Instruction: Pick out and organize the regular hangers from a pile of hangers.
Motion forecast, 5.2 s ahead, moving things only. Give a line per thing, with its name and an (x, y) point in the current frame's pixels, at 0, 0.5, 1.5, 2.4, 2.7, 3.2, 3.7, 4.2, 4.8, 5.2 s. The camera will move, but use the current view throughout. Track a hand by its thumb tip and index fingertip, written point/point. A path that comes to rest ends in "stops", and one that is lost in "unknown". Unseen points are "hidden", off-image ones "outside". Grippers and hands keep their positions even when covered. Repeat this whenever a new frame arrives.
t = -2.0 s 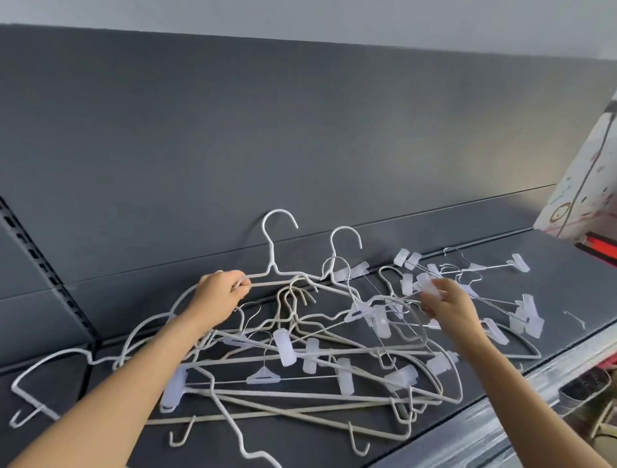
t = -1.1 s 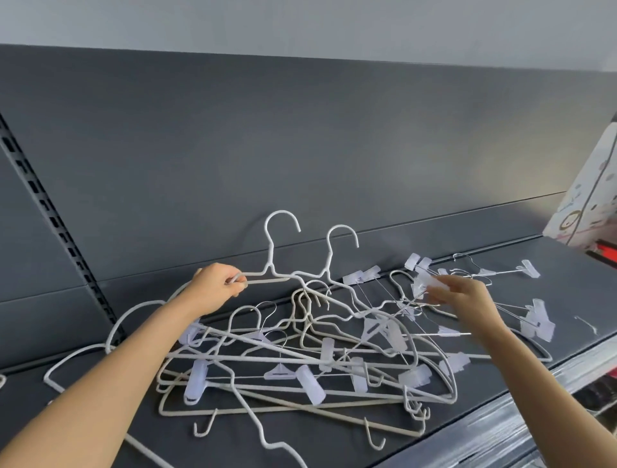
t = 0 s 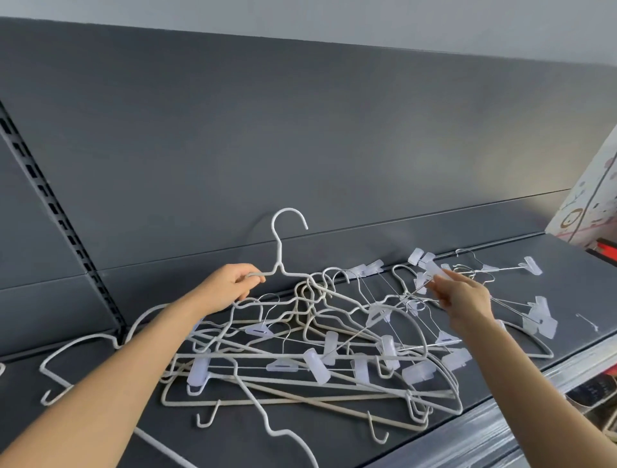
white plastic hanger: (280, 314) (289, 326) (284, 328) (303, 329) (304, 312) (267, 314) (252, 298) (266, 295) (277, 315) (287, 320)
white plastic hanger: (313, 343) (313, 343) (313, 343) (314, 333) (314, 319) (280, 323) (266, 304) (281, 305) (292, 325) (303, 327)
wire hanger with translucent clips: (378, 315) (371, 334) (407, 296) (405, 298) hidden hidden hidden hidden hidden hidden
wire hanger with translucent clips: (446, 339) (446, 339) (446, 339) (446, 339) (446, 339) (432, 337) (479, 305) (453, 327) (466, 327) (473, 342)
left hand: (256, 276)/(266, 285) (270, 281)/(277, 295) (264, 288)/(269, 288) (272, 294)/(269, 304) (274, 265)/(270, 282) (231, 274)/(225, 297) (209, 269)/(212, 291) (223, 262)/(226, 286) (243, 278)/(243, 301) (247, 282)/(251, 298)
right hand: (433, 281)/(435, 271) (422, 297)/(424, 289) (469, 326)/(472, 332) (353, 309)/(348, 305) (355, 295)/(353, 302) (425, 328)/(401, 324) (427, 308)/(419, 310) (428, 328)/(433, 344) (431, 327)/(428, 342) (448, 339)/(448, 356)

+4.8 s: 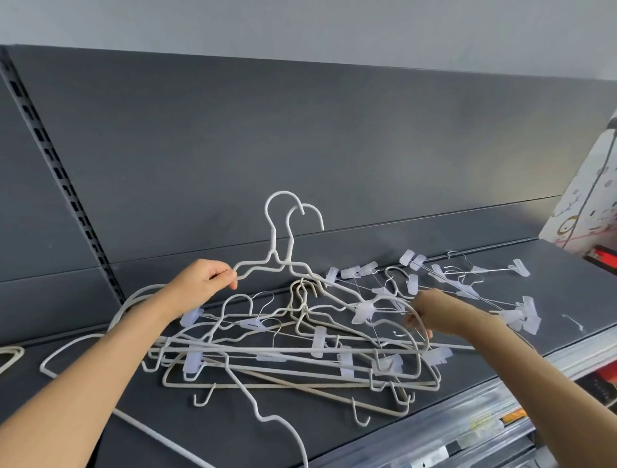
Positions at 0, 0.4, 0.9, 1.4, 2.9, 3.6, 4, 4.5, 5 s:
white plastic hanger: (270, 304) (279, 309) (268, 295) (246, 315) (221, 326) (107, 345) outside outside outside
white plastic hanger: (281, 311) (291, 313) (275, 298) (252, 314) (230, 328) (111, 347) outside outside outside
wire hanger with translucent clips: (436, 312) (442, 326) (476, 297) hidden hidden hidden hidden hidden hidden
wire hanger with translucent clips: hidden hidden (403, 306) (373, 311) stops
left hand: (239, 270)/(239, 291) (243, 274)/(246, 288) (229, 285)/(229, 297) (198, 302)/(200, 319) (184, 309)/(186, 322) outside outside unknown
right hand: (414, 321)/(410, 334) (431, 332)/(429, 346) (436, 304)/(431, 310) (395, 301)/(391, 300) (408, 317)/(399, 301) (169, 297)/(158, 296) outside outside outside

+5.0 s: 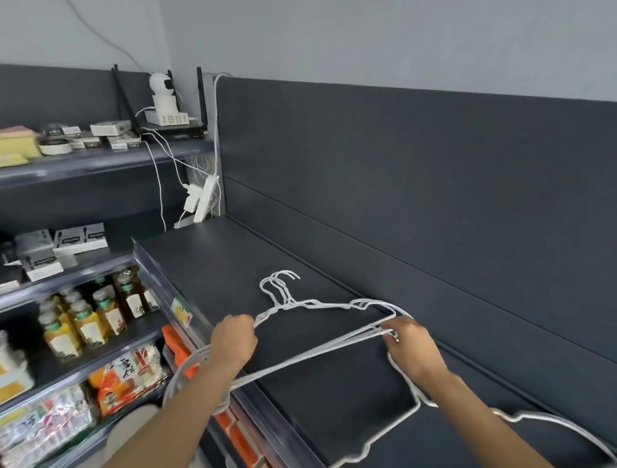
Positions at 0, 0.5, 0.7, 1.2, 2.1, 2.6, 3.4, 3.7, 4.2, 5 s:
left hand: (245, 328)/(252, 330) (324, 332)/(321, 314) (376, 360)/(372, 340) outside outside outside outside outside outside outside
right hand: (391, 332)/(383, 330) (407, 356)/(397, 337) (449, 385)/(449, 356) outside unknown

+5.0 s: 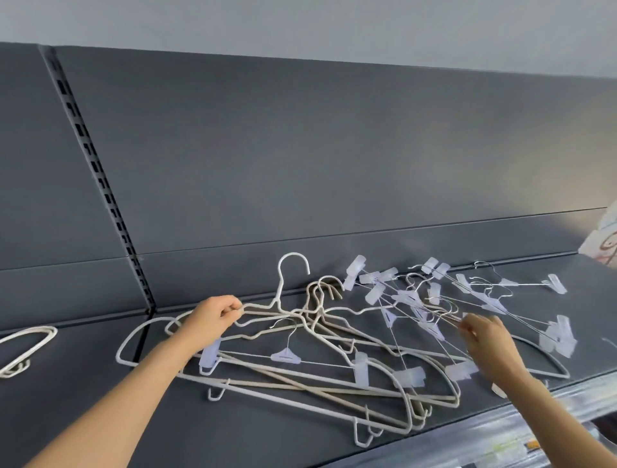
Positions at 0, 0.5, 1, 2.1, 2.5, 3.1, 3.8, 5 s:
white plastic hanger: (270, 355) (274, 356) (274, 339) (243, 322) (236, 323) (231, 333) (272, 347) (333, 353)
white plastic hanger: (313, 347) (313, 347) (314, 332) (281, 301) (277, 305) (267, 320) (269, 312) (336, 312)
left hand: (241, 311)/(242, 318) (246, 317)/(248, 324) (248, 299)/(251, 305) (211, 288)/(220, 289) (207, 291)/(215, 297) (197, 309)/(206, 298) (154, 360)/(161, 370) (254, 341)/(253, 330)
right hand: (466, 331)/(463, 338) (368, 333)/(370, 332) (372, 322)/(369, 328) (341, 311)/(361, 274) (278, 329)/(275, 330) (301, 314)/(311, 288) (320, 309)/(330, 321) (384, 319)/(393, 330)

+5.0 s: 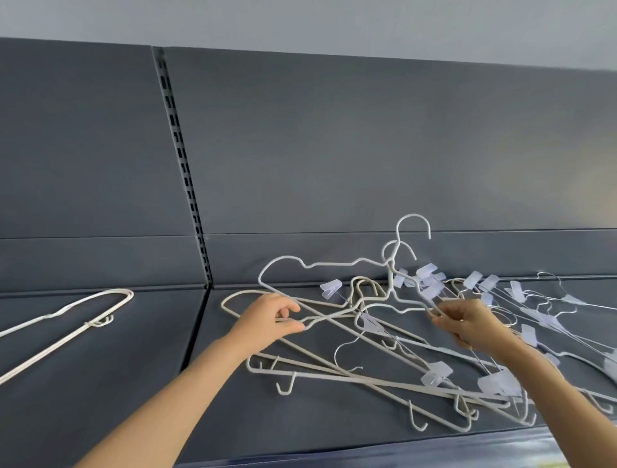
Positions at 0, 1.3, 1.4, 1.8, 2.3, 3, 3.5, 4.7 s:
white plastic hanger: (381, 343) (300, 321) (299, 321) (301, 323) (302, 322) (295, 299) (234, 310) outside
white plastic hanger: (386, 304) (307, 317) (306, 317) (308, 319) (309, 319) (302, 294) (242, 302) outside
wire hanger with translucent clips: (373, 325) (365, 326) (364, 325) (361, 309) (449, 317) (454, 325) hidden hidden
left hand: (304, 323)/(303, 312) (278, 286)/(300, 283) (277, 285)/(299, 282) (280, 288)/(302, 284) (286, 287)/(300, 286) (286, 253)/(294, 247) (176, 294)/(179, 286) outside
right hand: (432, 318)/(442, 329) (413, 343)/(411, 351) (403, 353)/(416, 362) (405, 340)/(403, 346) (487, 338)/(481, 346) (367, 299)/(362, 293) (313, 285)/(302, 278) outside

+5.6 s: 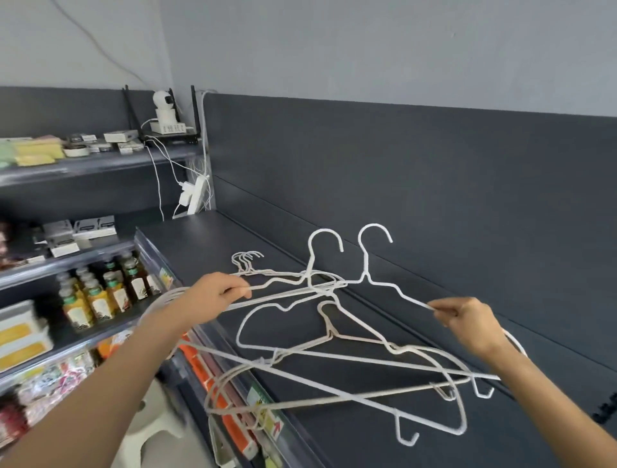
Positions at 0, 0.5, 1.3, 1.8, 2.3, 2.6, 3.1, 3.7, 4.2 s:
white plastic hanger: (304, 328) (304, 318) (248, 286) (247, 286) (249, 286) (249, 286) (249, 286) hidden hidden
white plastic hanger: (366, 320) (320, 317) (252, 283) (251, 285) (251, 284) (251, 284) (251, 284) hidden hidden
left hand: (243, 290)/(248, 300) (260, 285)/(261, 293) (206, 272)/(210, 279) (230, 267)/(231, 264) (309, 295)/(312, 287) (395, 354)/(398, 340) outside outside outside
right hand: (437, 314)/(426, 307) (369, 304)/(365, 308) (296, 261)/(293, 264) (306, 264)/(304, 263) (366, 316)/(373, 301) (479, 412)/(491, 390) outside unknown

